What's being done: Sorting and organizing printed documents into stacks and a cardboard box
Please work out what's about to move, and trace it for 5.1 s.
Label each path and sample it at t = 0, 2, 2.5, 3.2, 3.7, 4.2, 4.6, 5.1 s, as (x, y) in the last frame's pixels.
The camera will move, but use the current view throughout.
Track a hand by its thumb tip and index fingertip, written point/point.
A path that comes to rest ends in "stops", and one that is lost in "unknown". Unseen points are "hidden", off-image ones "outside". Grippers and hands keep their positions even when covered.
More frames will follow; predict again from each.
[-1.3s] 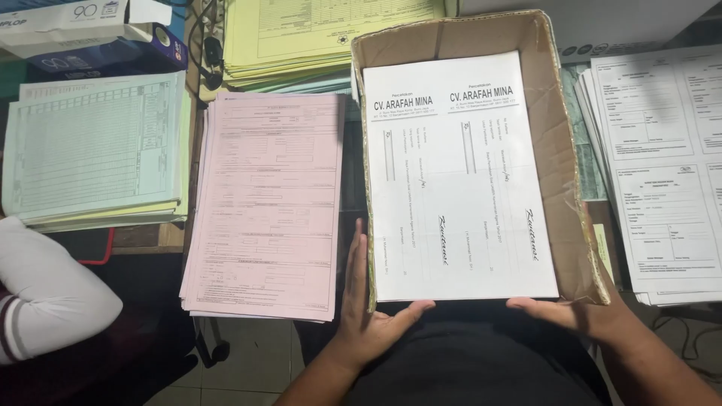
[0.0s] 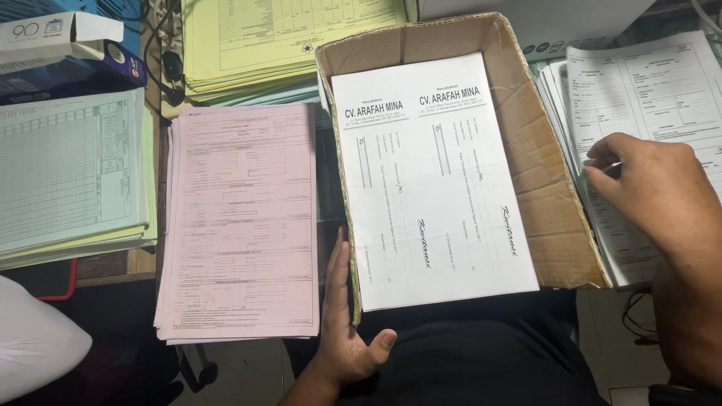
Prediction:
pink form with text sections: (244, 220) (232, 222) (228, 221) (288, 218) (394, 197) (456, 214) (444, 187) (433, 187)
white four-panel voucher sheet: (654, 141) hidden hidden (608, 158) (627, 160) (636, 160) (642, 154) (586, 154)
left hand: (394, 333)/(342, 246) (290, 242)/(281, 231) (298, 240)/(279, 235) (336, 262)/(317, 257) (512, 236)/(502, 195) (471, 330)/(507, 290) (459, 314)/(474, 313) (445, 300)/(455, 298)

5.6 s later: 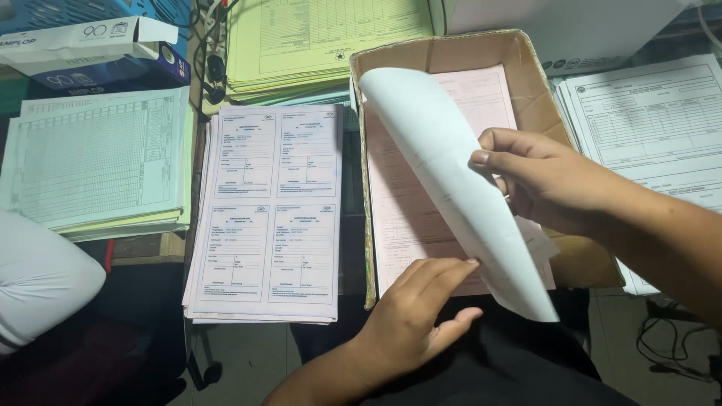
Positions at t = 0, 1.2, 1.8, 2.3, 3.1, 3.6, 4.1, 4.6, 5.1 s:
white four-panel voucher sheet: (463, 192) (466, 176) (456, 178) (456, 179) (451, 176) stops
white two-table form sheet: (660, 158) (660, 158) (660, 158) (660, 158) (660, 158) (660, 158) (660, 158) (674, 149) (661, 155)
left hand: (475, 307)/(473, 271) (479, 343)/(414, 251) (432, 345)/(415, 313) (410, 311)/(370, 245) (442, 312)/(369, 229) (438, 301)/(369, 239) (435, 301)/(363, 237) (437, 301)/(366, 238) (434, 316)/(362, 233)
right hand: (476, 160)/(487, 176) (483, 282)/(450, 262) (465, 303)/(446, 263) (482, 318)/(470, 259) (562, 308)/(586, 192) (530, 305)/(575, 200) (634, 157)/(645, 127) (598, 174)/(620, 158) (615, 176)/(623, 183)

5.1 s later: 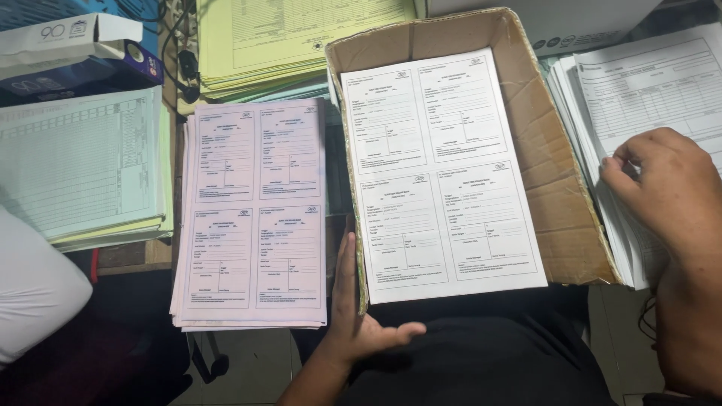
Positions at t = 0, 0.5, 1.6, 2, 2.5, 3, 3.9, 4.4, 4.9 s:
pink four-panel voucher sheet: (255, 205) (255, 205) (253, 209) (251, 206) (248, 207) (243, 203) (432, 200) (436, 185) (433, 173)
white two-table form sheet: (660, 147) (618, 156) (628, 157) (629, 154) (629, 154) (632, 156) (641, 154) (654, 148) (607, 160)
left hand: (422, 320)/(344, 238) (331, 281)/(314, 246) (303, 242)/(297, 232) (304, 240)/(286, 257) (307, 237)/(289, 234) (291, 244)/(273, 237) (544, 367)/(514, 237) (464, 296)/(494, 267) (465, 301)/(460, 240)
right hand: (614, 162)/(621, 169) (604, 174)/(611, 176) (606, 172)/(615, 175) (606, 171)/(614, 174) (607, 171)/(614, 176) (607, 169)/(613, 174) (609, 166)/(609, 169) (639, 161)/(650, 164) (629, 148)/(656, 165)

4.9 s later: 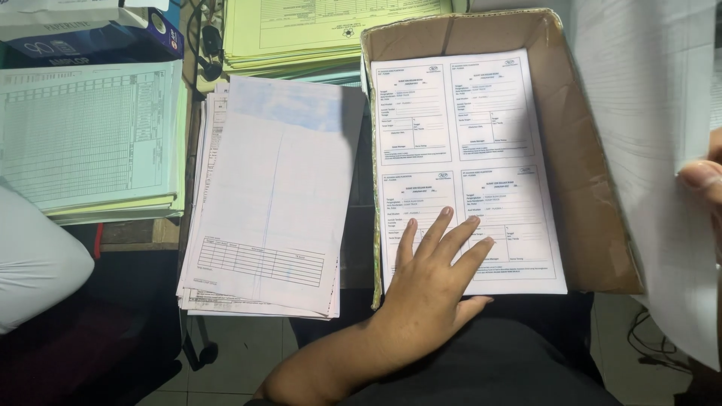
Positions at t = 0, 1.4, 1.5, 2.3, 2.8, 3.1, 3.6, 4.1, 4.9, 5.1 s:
pink four-panel voucher sheet: (465, 171) (409, 191) (409, 191) hidden hidden hidden hidden hidden hidden hidden
white two-table form sheet: (654, 169) (507, 175) (510, 178) (470, 175) (474, 171) stops
left hand: (488, 302)/(489, 241) (469, 276)/(474, 268) (462, 277)/(466, 266) (442, 358)/(452, 340) (428, 329)/(377, 216) (449, 306)/(386, 228) (413, 330)/(374, 226) (390, 378)/(372, 241) (350, 236)/(324, 208) (335, 227)/(328, 207)
right hand: (668, 160)/(694, 180) (621, 229)/(612, 213) (630, 258)/(612, 222) (557, 327)/(554, 266) (683, 304)/(669, 189) (523, 291)/(624, 220) outside (607, 142)/(638, 145) (601, 147)/(633, 154) (602, 146)/(634, 155)

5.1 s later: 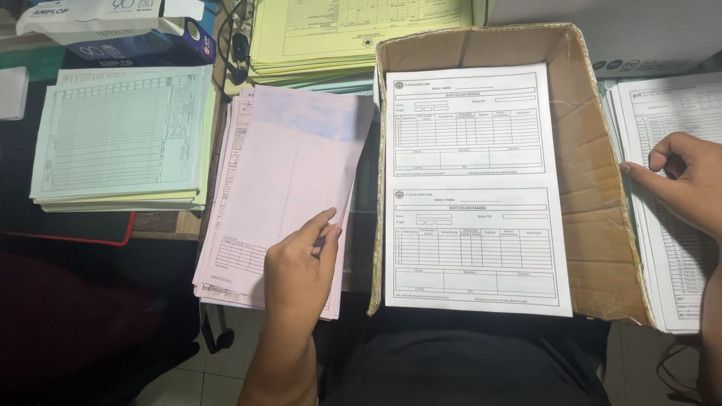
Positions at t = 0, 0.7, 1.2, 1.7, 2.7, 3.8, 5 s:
pink sheet with blue smudge and small table: (293, 197) (285, 192) (283, 183) (406, 231) (474, 222) (474, 218) (484, 192)
white sheet with dense table: (683, 203) (683, 203) (683, 203) (683, 203) (683, 203) (718, 201) (715, 203)
left hand: (337, 231)/(332, 211) (333, 227)/(312, 228) (301, 217)/(299, 220) (481, 321)/(493, 309) (495, 367)/(548, 265) (510, 367)/(544, 252) (491, 315)/(517, 281)
right hand: (625, 165)/(661, 176) (627, 165)/(658, 173) (627, 166)/(658, 173) (628, 169)/(661, 173) (666, 114)/(695, 81) (708, 90)/(716, 64) outside

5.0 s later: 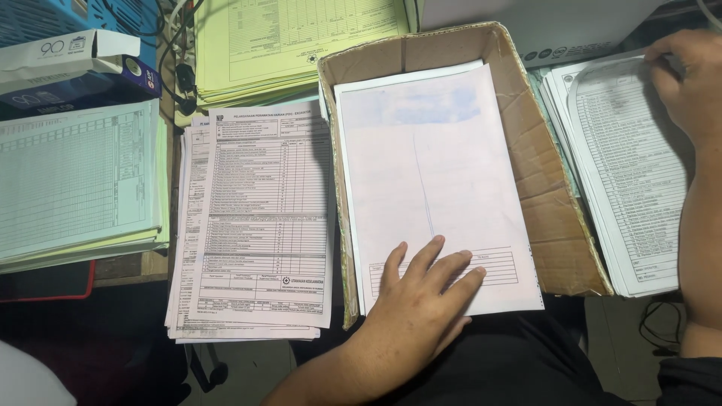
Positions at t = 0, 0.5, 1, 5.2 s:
white sheet with dense table: (645, 171) (636, 176) (617, 185) (491, 147)
left hand: (461, 309)/(479, 273) (472, 323)/(473, 269) (512, 355)/(495, 243) (410, 284)/(416, 226)

